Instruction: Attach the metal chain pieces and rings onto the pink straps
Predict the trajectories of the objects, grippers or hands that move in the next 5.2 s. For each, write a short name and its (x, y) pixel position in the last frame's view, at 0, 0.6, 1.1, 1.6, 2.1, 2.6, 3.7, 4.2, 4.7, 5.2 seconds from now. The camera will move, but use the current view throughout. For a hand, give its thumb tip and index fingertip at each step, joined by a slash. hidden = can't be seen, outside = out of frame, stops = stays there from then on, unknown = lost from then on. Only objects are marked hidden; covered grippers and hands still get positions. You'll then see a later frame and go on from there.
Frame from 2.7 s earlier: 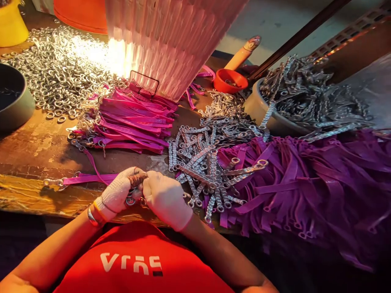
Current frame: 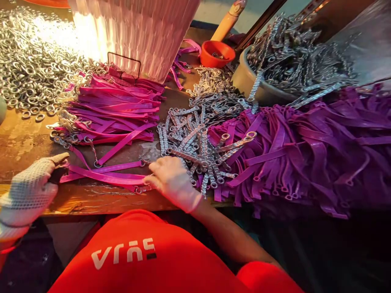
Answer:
pink strap with clasp: (125, 142) (125, 142) (125, 142) (125, 142) (125, 142) hidden (112, 161) (116, 161) (120, 165) hidden
silver metal chain piece: hidden hidden hidden hidden hidden hidden hidden (175, 172) (159, 169) (159, 169)
handful of metal rings: hidden (118, 201) (115, 202) (128, 193) (139, 185) hidden hidden hidden hidden (120, 171)
left hand: (69, 170)/(71, 161) (133, 182)/(132, 163) (127, 177)/(126, 184) (135, 176)/(131, 186) (156, 159)/(150, 172) (161, 116)/(161, 121) (138, 178)/(136, 187) (125, 186)/(135, 190) (89, 154)/(95, 152) (120, 152)/(121, 152)
right hand: (148, 172)/(156, 169) (155, 162)/(149, 158) (132, 176)/(129, 170) (137, 178)/(137, 182) (153, 172)/(155, 177) (165, 162)/(161, 156) (139, 180)/(136, 164) (144, 186)/(150, 182) (168, 157)/(170, 154) (157, 160)/(151, 154)

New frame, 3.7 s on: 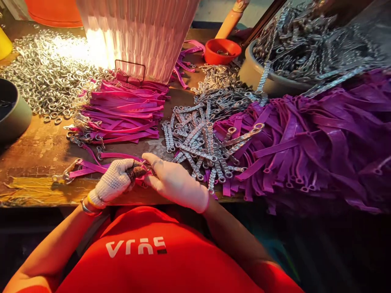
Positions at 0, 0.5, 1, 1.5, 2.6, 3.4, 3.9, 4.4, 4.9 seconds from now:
pink strap with clasp: (120, 155) (124, 156) (128, 159) hidden hidden hidden hidden hidden hidden
pink strap with clasp: hidden hidden hidden hidden (130, 139) (130, 139) (123, 137) (106, 148) (113, 158)
silver metal chain piece: hidden (181, 168) (165, 166) (165, 166) hidden hidden hidden hidden hidden
handful of metal rings: hidden hidden hidden (128, 164) (127, 189) (147, 173) hidden hidden hidden
left hand: (144, 170)/(142, 178) (132, 178)/(142, 182) (100, 149)/(105, 147) (128, 148)/(128, 147) (137, 166)/(136, 182) (164, 152)/(158, 162) (152, 127)/(157, 123) (144, 152)/(137, 165) (140, 169)/(136, 177)
right hand: (145, 173)/(142, 158) (150, 179)/(156, 176) (173, 153)/(176, 150) (161, 154)/(157, 149) (139, 166)/(133, 160) (159, 161)/(162, 166) (169, 149)/(165, 140) (146, 159)/(144, 158) (141, 172)/(141, 161)

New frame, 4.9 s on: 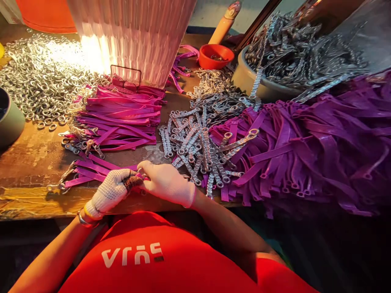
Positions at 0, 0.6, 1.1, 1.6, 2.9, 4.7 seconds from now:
pink strap with clasp: (111, 166) (119, 170) hidden hidden hidden hidden
pink strap with clasp: hidden hidden (129, 147) (129, 147) (118, 136) hidden
silver metal chain piece: hidden hidden hidden hidden (154, 162) (160, 170)
handful of metal rings: hidden hidden (118, 184) (119, 203) hidden (111, 180)
left hand: (139, 178)/(135, 187) (84, 172)/(91, 172) (123, 163)/(135, 166) (138, 180)/(131, 195) (145, 146)/(142, 153) (110, 155)/(123, 160)
right hand: (140, 181)/(140, 169) (151, 180)/(159, 175) (187, 151)/(184, 153) (138, 178)/(127, 172) (155, 161)/(147, 155) (176, 141)/(176, 140)

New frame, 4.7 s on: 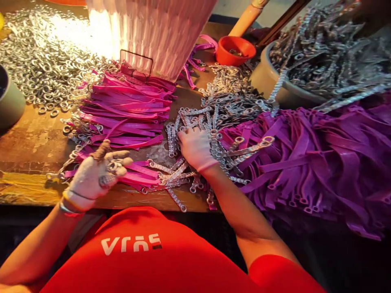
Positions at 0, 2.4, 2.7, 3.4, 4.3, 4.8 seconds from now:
pink strap with clasp: hidden hidden hidden (131, 146) (131, 146) (121, 146)
left hand: (110, 148)/(124, 154) (107, 143)/(107, 144) (89, 166)/(86, 175) (117, 165)/(121, 164) (144, 167)/(143, 175) (153, 154)/(156, 155)
right hand: (181, 138)/(181, 137) (120, 158)/(117, 156) (113, 158)/(111, 159) (116, 166)/(113, 163) (150, 175)/(150, 176) (168, 162)/(161, 156)

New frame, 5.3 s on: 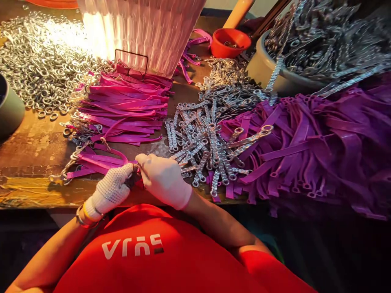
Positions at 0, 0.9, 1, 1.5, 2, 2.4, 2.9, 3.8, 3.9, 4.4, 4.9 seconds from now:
pink strap with clasp: (119, 155) (127, 166) (119, 169) (114, 168) hidden hidden hidden hidden hidden hidden hidden
pink strap with clasp: hidden hidden hidden hidden hidden hidden (133, 138) (133, 138) (133, 138) (124, 136) (117, 150)
silver metal chain piece: (165, 162) (161, 164) (165, 172) hidden hidden hidden hidden hidden hidden hidden hidden
silver metal chain piece: hidden hidden hidden hidden hidden hidden hidden hidden (179, 144) (193, 144) hidden
handful of metal rings: hidden hidden hidden (120, 186) hidden hidden hidden (153, 167) (155, 161) hidden hidden
left hand: (138, 175)/(135, 178) (96, 168)/(102, 163) (74, 168)/(83, 166) (126, 160)/(143, 164) (138, 184)/(136, 192) (140, 152)/(136, 154) (143, 166)/(137, 176) (171, 146)/(162, 155) (169, 142)/(162, 152) (160, 139)/(160, 141) (144, 154)/(135, 170)
right hand: (142, 167)/(141, 166) (155, 180)/(166, 178) (158, 183)/(168, 180) (169, 157)/(166, 158) (133, 172)/(132, 170) (139, 150)/(141, 157) (143, 166)/(142, 169) (163, 157)/(169, 163) (171, 149)/(169, 158) (186, 146)/(177, 143) (147, 157)/(141, 154)

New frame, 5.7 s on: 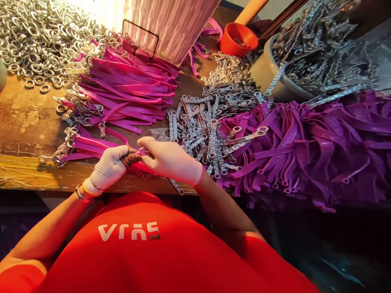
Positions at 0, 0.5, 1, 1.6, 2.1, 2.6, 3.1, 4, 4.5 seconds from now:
pink strap with clasp: (118, 136) (120, 138) (118, 146) hidden hidden hidden hidden hidden hidden
pink strap with clasp: hidden hidden hidden (125, 128) (125, 128) (125, 128) (125, 128) (135, 124) (127, 130)
silver metal chain piece: hidden hidden hidden hidden hidden (140, 155) (172, 154) (157, 140) (188, 153)
left hand: (142, 156)/(137, 162) (134, 162)/(138, 166) unknown
right hand: (143, 157)/(139, 144) (141, 166)/(147, 163) (162, 159)/(171, 155) (185, 126)/(183, 125) (133, 156)/(132, 144) (139, 156)/(134, 156) (145, 163)/(144, 168) (156, 139)/(149, 136) (152, 148)/(148, 146)

